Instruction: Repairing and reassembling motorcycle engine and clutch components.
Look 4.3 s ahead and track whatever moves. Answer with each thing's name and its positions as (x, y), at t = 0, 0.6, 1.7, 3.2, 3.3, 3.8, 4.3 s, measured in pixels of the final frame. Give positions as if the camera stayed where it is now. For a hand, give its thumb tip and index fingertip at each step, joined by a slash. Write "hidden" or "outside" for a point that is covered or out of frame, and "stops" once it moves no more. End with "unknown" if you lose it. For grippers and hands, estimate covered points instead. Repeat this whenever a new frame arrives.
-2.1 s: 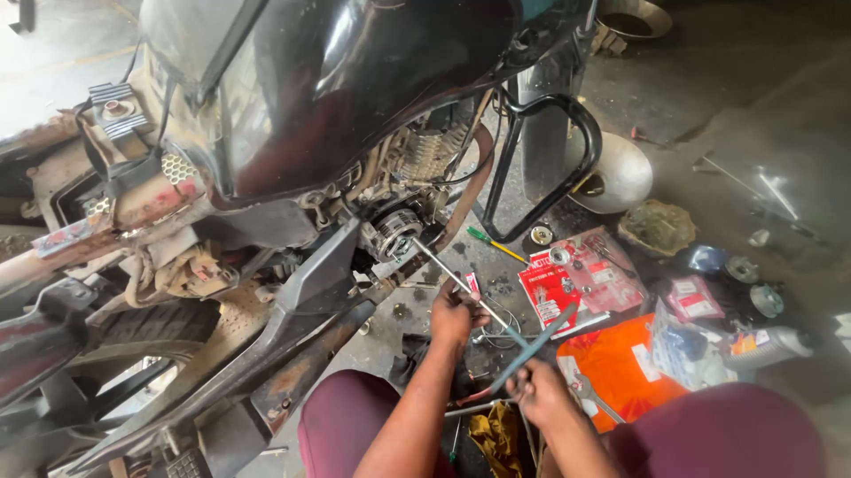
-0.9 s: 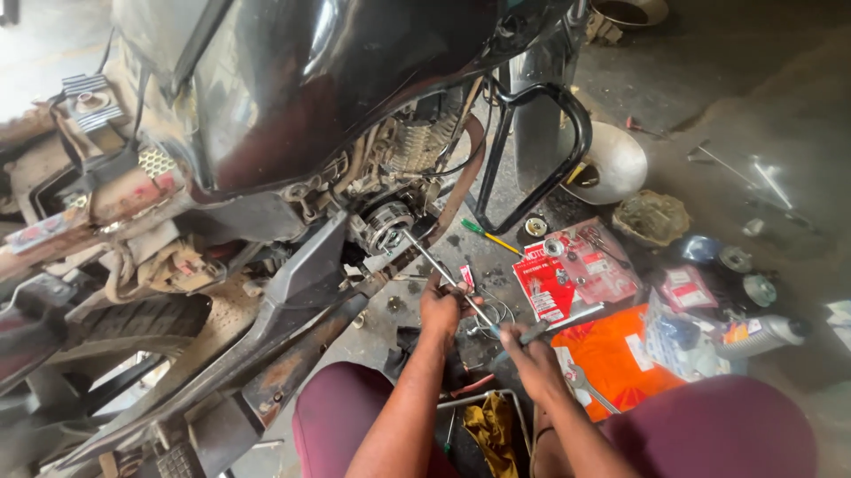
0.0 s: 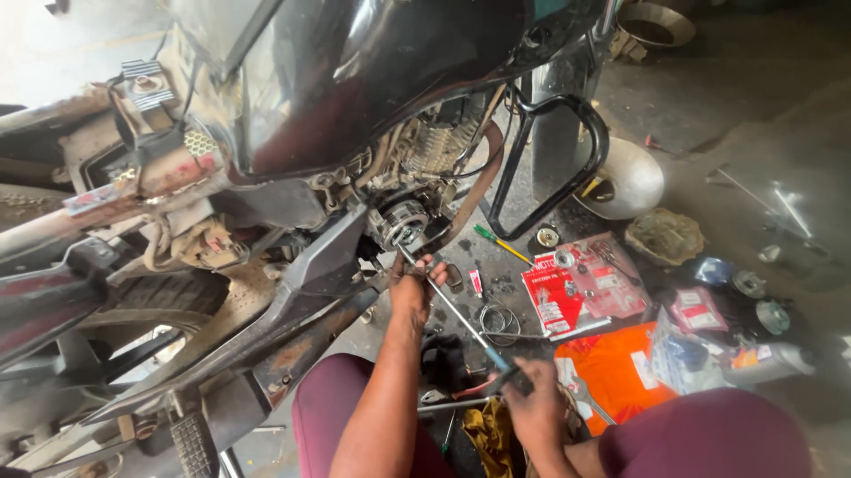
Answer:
T-handle socket wrench: (465, 324) (448, 309) (456, 312) (455, 316) (455, 316) (456, 316) (463, 319)
left hand: (419, 263)/(404, 249) (466, 318)/(462, 311) (461, 309)/(453, 297) (450, 307)/(442, 289) (452, 305)/(442, 288) (450, 301)/(443, 285) (450, 298)/(441, 283)
right hand: (495, 374)/(523, 357) (494, 382)/(489, 362) (506, 373)/(492, 351) (501, 388)/(501, 357) (491, 410)/(484, 382) (497, 401)/(488, 396) (509, 388)/(518, 359)

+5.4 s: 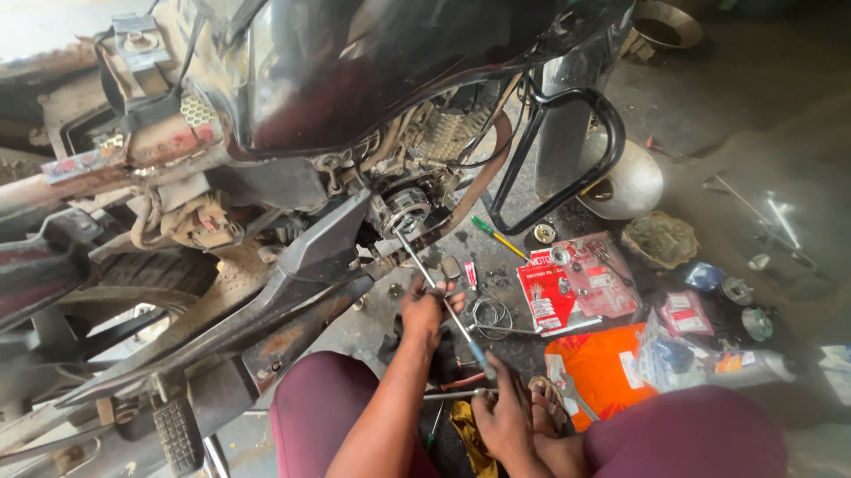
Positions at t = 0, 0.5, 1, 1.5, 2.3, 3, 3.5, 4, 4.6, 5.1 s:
T-handle socket wrench: (453, 315) (463, 313) (460, 310) (472, 301) (468, 286) (473, 295) (471, 294) (476, 301) (472, 300) (478, 291)
left hand: (438, 284)/(429, 272) (452, 287)/(440, 272) (437, 268)/(440, 263) (440, 251)/(437, 239) (422, 240)/(432, 237) (382, 220)/(410, 205) (383, 220)/(407, 204) (389, 220)/(414, 204) (381, 213)/(408, 198) (386, 212)/(413, 202)
right hand: (486, 374)/(493, 354) (478, 352)/(476, 338) (480, 341)/(470, 326) (493, 339)/(492, 307) (503, 335)/(494, 298) (495, 333)/(495, 309) (493, 333)/(494, 310) (497, 343)/(502, 326) (493, 345)/(497, 324) (501, 326)/(500, 304)

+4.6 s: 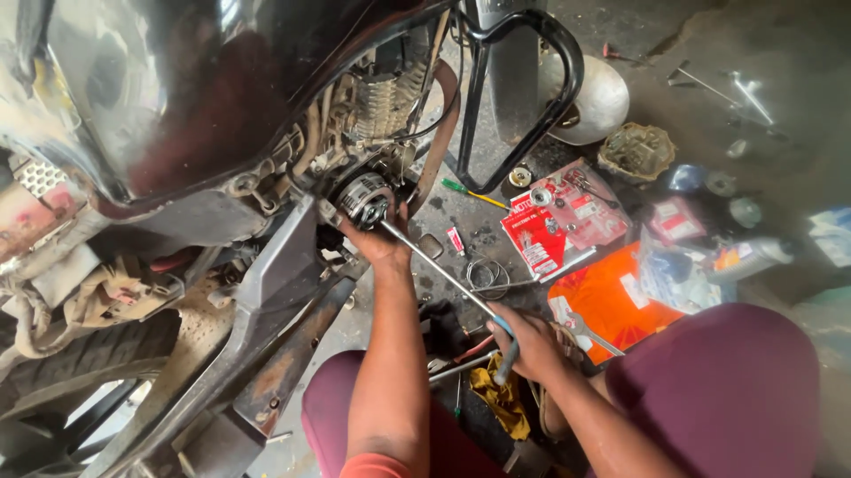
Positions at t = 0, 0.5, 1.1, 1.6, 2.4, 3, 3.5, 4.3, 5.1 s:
T-handle socket wrench: (459, 285) (462, 275) (460, 280) (463, 282) (468, 265) (468, 267) (469, 269) (457, 277) (458, 294)
left hand: (336, 216)/(361, 190) (341, 214)/(368, 193) (342, 212)/(364, 193) (342, 218)/(363, 195) (339, 218)/(364, 197) (346, 215)/(361, 192) (344, 212)/(360, 191) (345, 209)/(374, 192) (353, 213)/(372, 195)
right hand: (492, 327)/(492, 304) (496, 304)/(489, 282) (489, 306)/(489, 292) (491, 305)/(494, 297) (504, 301)/(502, 280) (498, 298)/(498, 275) (497, 304)/(495, 281) (501, 312)/(488, 286) (489, 326)/(488, 308)

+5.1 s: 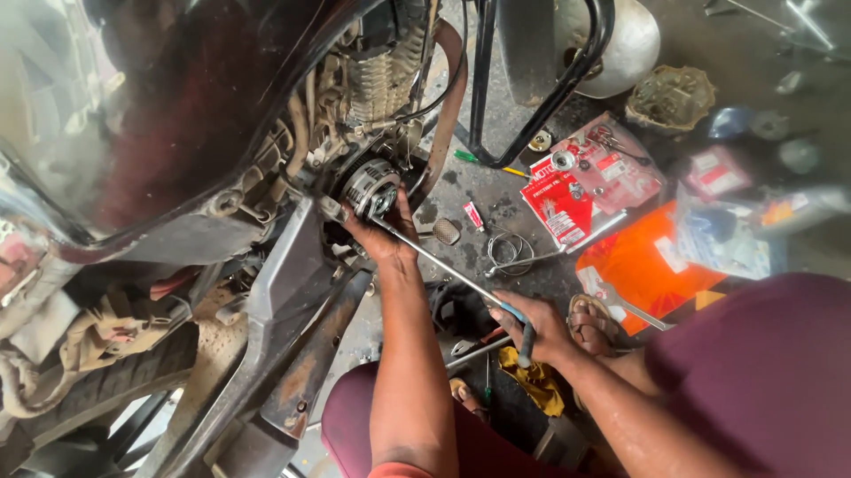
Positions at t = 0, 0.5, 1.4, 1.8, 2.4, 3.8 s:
T-handle socket wrench: (461, 279) (482, 277) (507, 353) (487, 329) (468, 324) (468, 324)
left hand: (341, 203)/(362, 179) (341, 204)/(376, 190) (354, 202)/(387, 193) (337, 209)/(368, 203) (311, 221)/(349, 212) (364, 248)/(357, 251)
right hand: (496, 313)/(495, 292) (514, 308)/(511, 284) (540, 368)/(532, 353) (511, 380)/(502, 354) (515, 285)/(511, 277) (332, 225)/(358, 216)

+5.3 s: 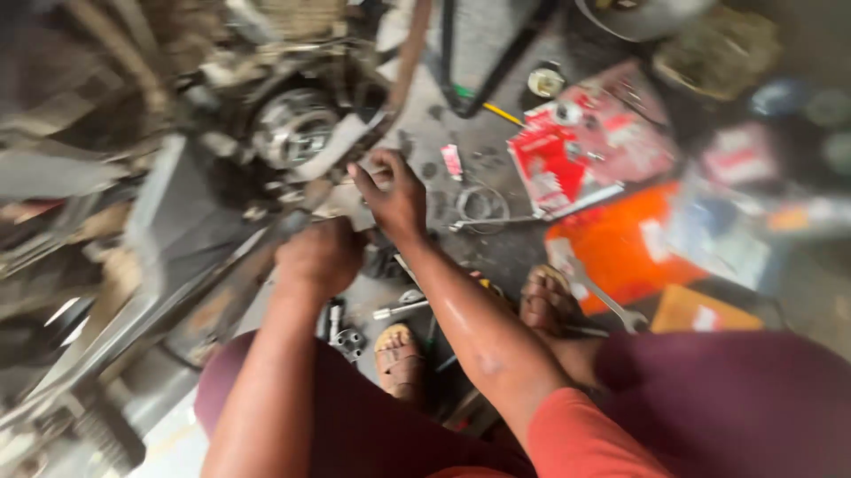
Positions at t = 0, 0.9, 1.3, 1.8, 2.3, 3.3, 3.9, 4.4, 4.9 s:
yellow rag: (485, 285) (485, 285) (485, 285) (487, 271) (421, 271) (437, 240) (408, 270) (382, 249) (406, 225)
round metal oil filter rotor: (569, 113) (569, 113) (569, 113) (569, 113) (569, 113) (554, 146) (468, 148) (396, 109) (433, 205)
left hand: (364, 236)/(345, 241) (331, 262)/(306, 269) (378, 247)/(353, 237) (416, 270)/(403, 234) (408, 277)/(415, 251) (434, 248)/(424, 224) (423, 260)/(411, 238) (382, 245)/(373, 227) (409, 208)/(410, 186)
right hand: (353, 170)/(375, 154) (431, 211)/(432, 205) (506, 254)/(510, 253) (488, 254)/(478, 247) (451, 226)/(445, 225) (530, 167)/(555, 158) (488, 150)/(482, 140) (402, 118)/(409, 112) (437, 233)/(447, 208)

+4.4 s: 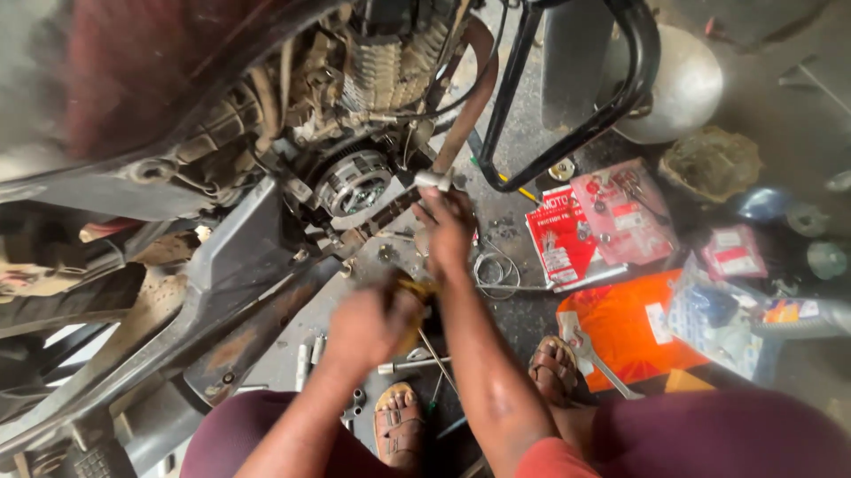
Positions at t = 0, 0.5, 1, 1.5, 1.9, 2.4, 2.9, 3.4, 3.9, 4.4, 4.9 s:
yellow rag: (412, 303) (440, 281) (438, 396) (449, 446) stops
black cloth: (437, 298) (437, 298) (437, 298) (398, 298) (430, 290) (520, 473) (522, 430) (561, 409) (495, 402) (483, 354) (502, 325)
round metal oil filter rotor: (432, 185) (471, 266) (537, 300) (550, 312) (536, 335) (520, 335) (489, 328) (488, 316) (456, 316) (452, 305) (474, 299)
left hand: (412, 299)/(403, 282) (443, 268)/(443, 250) (448, 316)/(431, 307) (403, 303)/(395, 302) (409, 288)/(411, 279) (492, 333)/(491, 309) (484, 349)/(471, 310) (487, 339)/(468, 311) (422, 313)/(439, 303) (421, 301)/(439, 293) (440, 291)/(462, 282)
right hand: (432, 192)/(438, 187) (464, 293)/(473, 272) (528, 327)/(542, 303) (537, 341)/(557, 321) (509, 358)/(535, 331) (553, 328)/(514, 305) (496, 303)/(474, 294) (494, 311)/(473, 299) (519, 310)/(493, 286) (495, 327)/(494, 324) (509, 317)/(518, 310)

